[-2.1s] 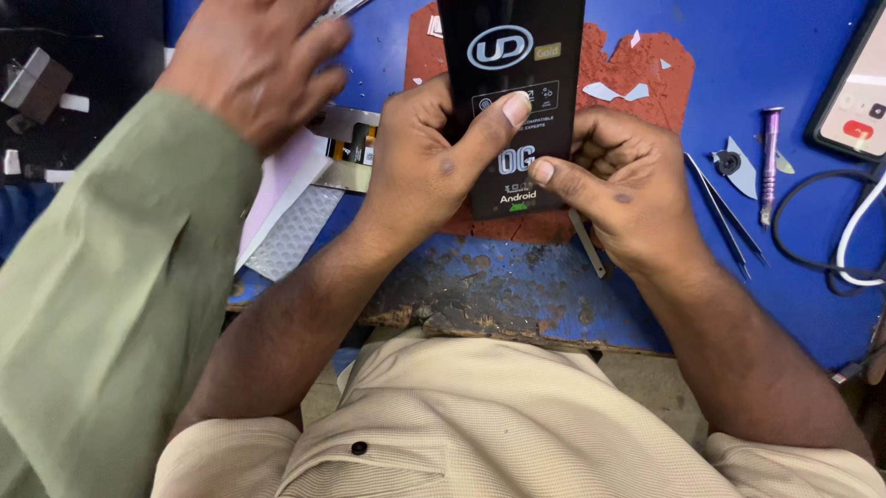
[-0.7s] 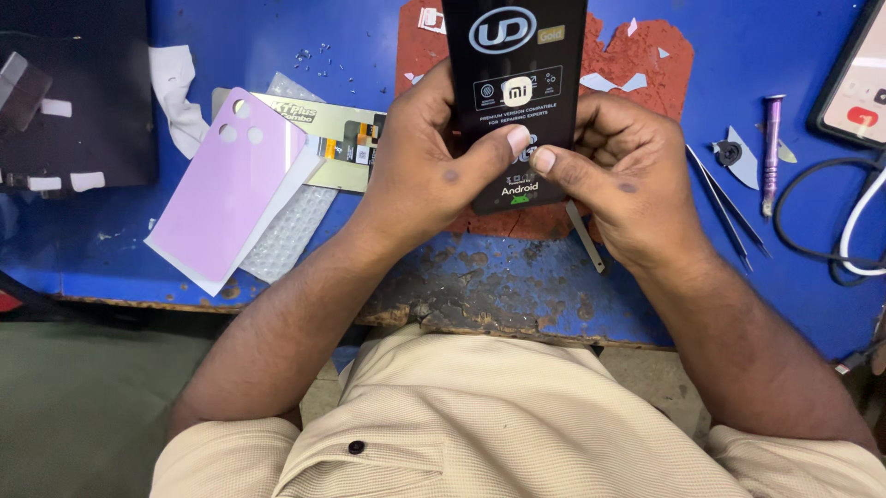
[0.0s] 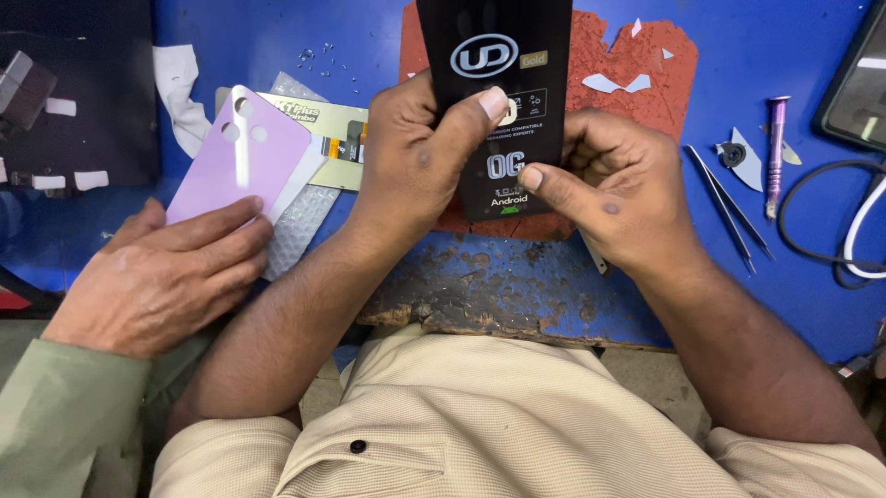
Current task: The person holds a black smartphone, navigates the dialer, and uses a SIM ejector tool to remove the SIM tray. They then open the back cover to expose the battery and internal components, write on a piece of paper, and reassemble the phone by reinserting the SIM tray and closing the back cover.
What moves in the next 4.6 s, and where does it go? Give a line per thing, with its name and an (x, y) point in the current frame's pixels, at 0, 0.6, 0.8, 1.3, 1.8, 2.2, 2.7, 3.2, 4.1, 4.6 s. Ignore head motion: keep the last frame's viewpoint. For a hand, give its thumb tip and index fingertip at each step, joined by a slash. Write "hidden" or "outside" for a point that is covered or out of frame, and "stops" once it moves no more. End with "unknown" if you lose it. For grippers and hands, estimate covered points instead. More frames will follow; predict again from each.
black smartphone: (500, 94) (508, 93) (504, 95) (492, 100) (505, 101) (498, 108) (497, 109) (504, 103) (499, 110) (498, 112)
left hand: (489, 99)/(497, 113) (507, 115)/(509, 95) (499, 110)/(503, 89) (482, 91)/(494, 105) (502, 110)/(503, 84) (503, 98)/(499, 86) (488, 86)/(497, 84) (509, 107)/(503, 83) (495, 93)/(502, 88) (504, 100)/(501, 88)

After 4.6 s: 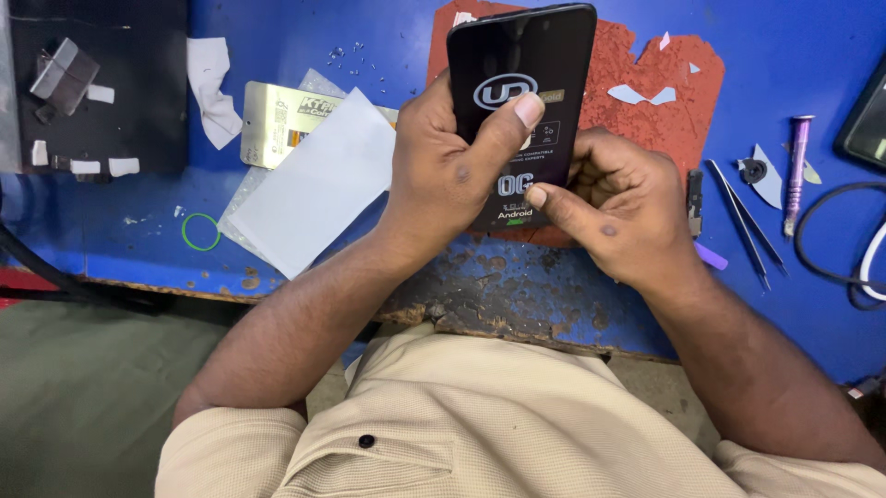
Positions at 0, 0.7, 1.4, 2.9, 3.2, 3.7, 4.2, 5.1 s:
left hand: (527, 106)/(524, 94) (525, 105)/(526, 101) (503, 97)/(515, 101) (517, 110)/(516, 77) (526, 103)/(520, 88) (512, 99)/(519, 86) (499, 111)/(512, 86) (497, 102)/(508, 91)

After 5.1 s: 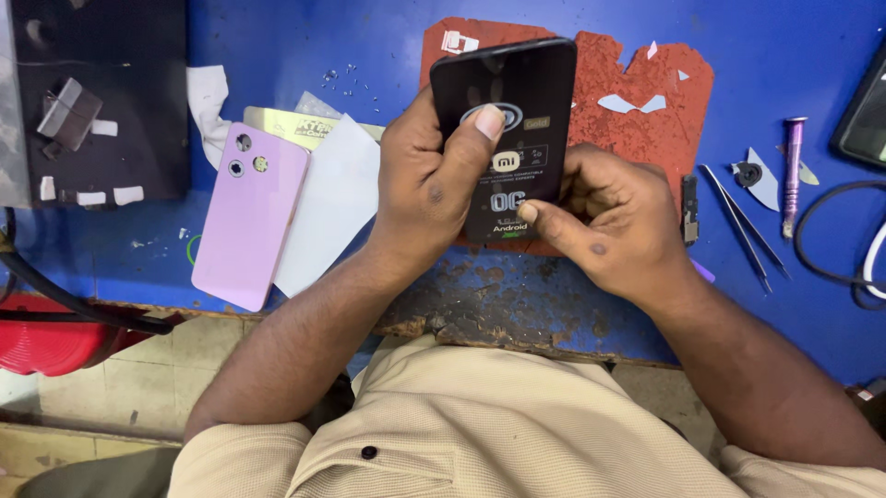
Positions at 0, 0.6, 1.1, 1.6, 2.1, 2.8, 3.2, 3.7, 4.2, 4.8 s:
black smartphone: (505, 142) (508, 142) (508, 145) (511, 139) (507, 144) (511, 125) (510, 119) (507, 119) (484, 108) (456, 96)
left hand: (489, 117)/(501, 105) (504, 124)/(505, 112) (504, 121)/(509, 119) (510, 119)/(511, 102) (499, 113)/(514, 104) (524, 148)/(515, 105) (520, 143)/(519, 108) (506, 158)/(510, 99) (483, 148)/(485, 93) (457, 134)/(455, 87)
right hand: (530, 210)/(527, 184) (530, 211)/(528, 186) (529, 214)/(526, 187) (535, 211)/(529, 183) (535, 215)/(528, 186) (541, 199)/(536, 168) (688, 118)/(703, 99) outside outside (719, 471)/(722, 448)

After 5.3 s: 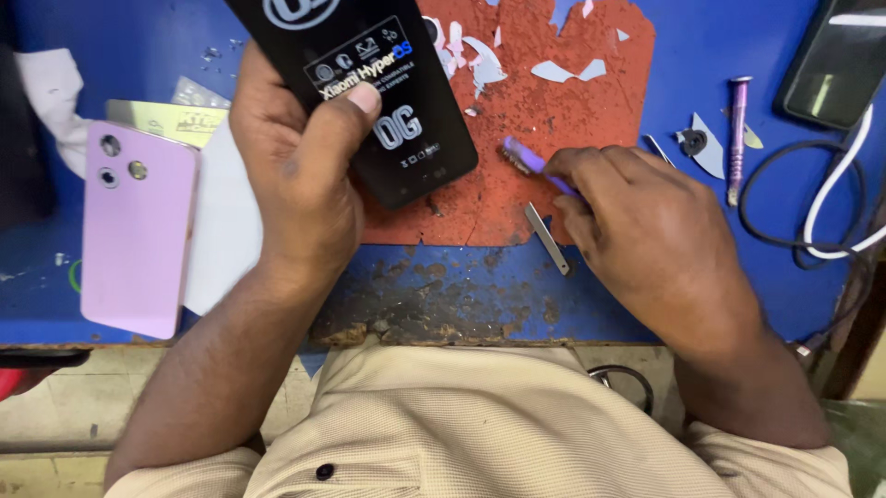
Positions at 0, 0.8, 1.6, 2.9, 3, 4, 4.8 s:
black smartphone: (353, 66) (361, 75) (357, 76) (350, 74) (350, 79) (325, 85) (342, 90)
purple cleaning brush: (556, 180) (666, 204) stops
thin metal blade: (545, 238) (538, 212) hidden hidden (551, 61) hidden (618, 87)
left hand: (358, 97)/(339, 47) (351, 97)/(328, 39) (347, 93)/(327, 41) (338, 89)/(316, 34) (334, 94)/(310, 36) (291, 69)/(266, 55) (316, 79)/(294, 56)
right hand: (560, 204)/(563, 170) (542, 251)/(543, 211) unknown

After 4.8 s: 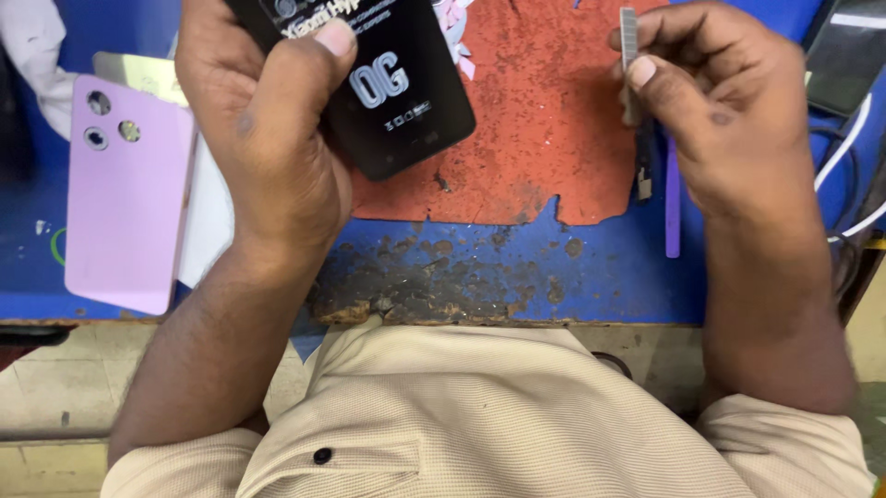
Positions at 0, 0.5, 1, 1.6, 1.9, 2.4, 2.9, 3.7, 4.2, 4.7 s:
black smartphone: (353, 53) (352, 53) (366, 57) (367, 57) (378, 60) (400, 63) (522, 62) (561, 40) (531, 74) (516, 89)
thin metal blade: (630, 65) (656, 66) (655, 80) (637, 85) (601, 60) hidden hidden hidden (608, 68) (608, 68)
left hand: (327, 39)/(304, 12) (336, 62)/(312, 12) (347, 75)/(329, 26) (349, 76)/(336, 29) (359, 74)/(343, 27) (390, 74)/(376, 25) (514, 90)/(510, 16) (518, 72)/(507, 74) (539, 63)/(529, 28) (518, 36)/(522, 56)
right hand: (636, 66)/(634, 39) (646, 76)/(692, 6) (651, 59)/(678, 42) (632, 68)/(666, 36) (610, 74)/(595, 22) (585, 69)/(547, 13) (588, 126)/(581, 64) (559, 139)/(556, 88) (546, 169)/(542, 137) (538, 175)/(535, 152)

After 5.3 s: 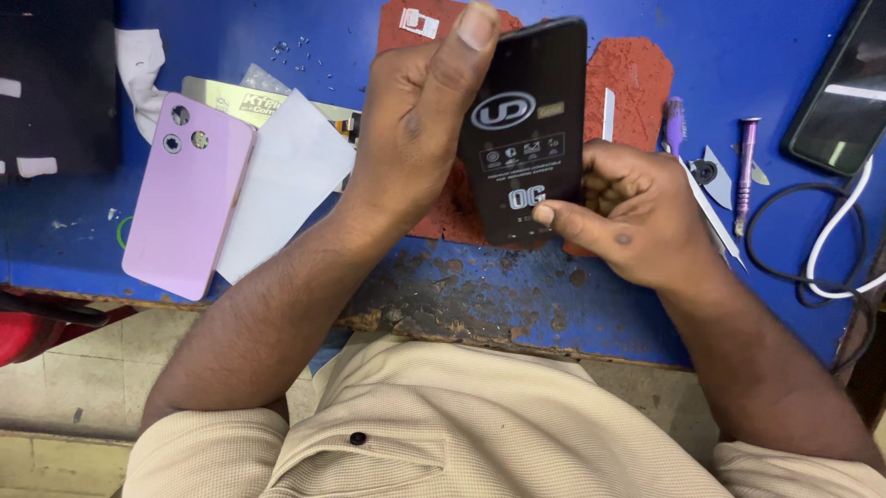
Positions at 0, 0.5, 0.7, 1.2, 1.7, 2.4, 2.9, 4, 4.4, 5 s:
black smartphone: (521, 134) (550, 107) (569, 102) (535, 96) (532, 96) (535, 106) (525, 101) (538, 108) (529, 103) (527, 100)
left hand: (477, 32)/(478, 127) (498, 46)/(537, 58) (536, 89)/(550, 81) (435, 47)/(594, 66) (445, 28)/(577, 55) (461, 25)/(596, 84) (441, 21)/(563, 49) (463, 37)/(572, 100) (454, 33)/(571, 77) (451, 29)/(567, 66)
right hand: (545, 210)/(543, 188) (560, 186)/(557, 151) (566, 171)/(568, 136) (567, 175)/(569, 137) (531, 257)/(527, 192) (658, 150)/(661, 131) (549, 213)/(534, 185) (550, 204)/(573, 122) (554, 196)/(571, 121) (554, 195)/(572, 120)

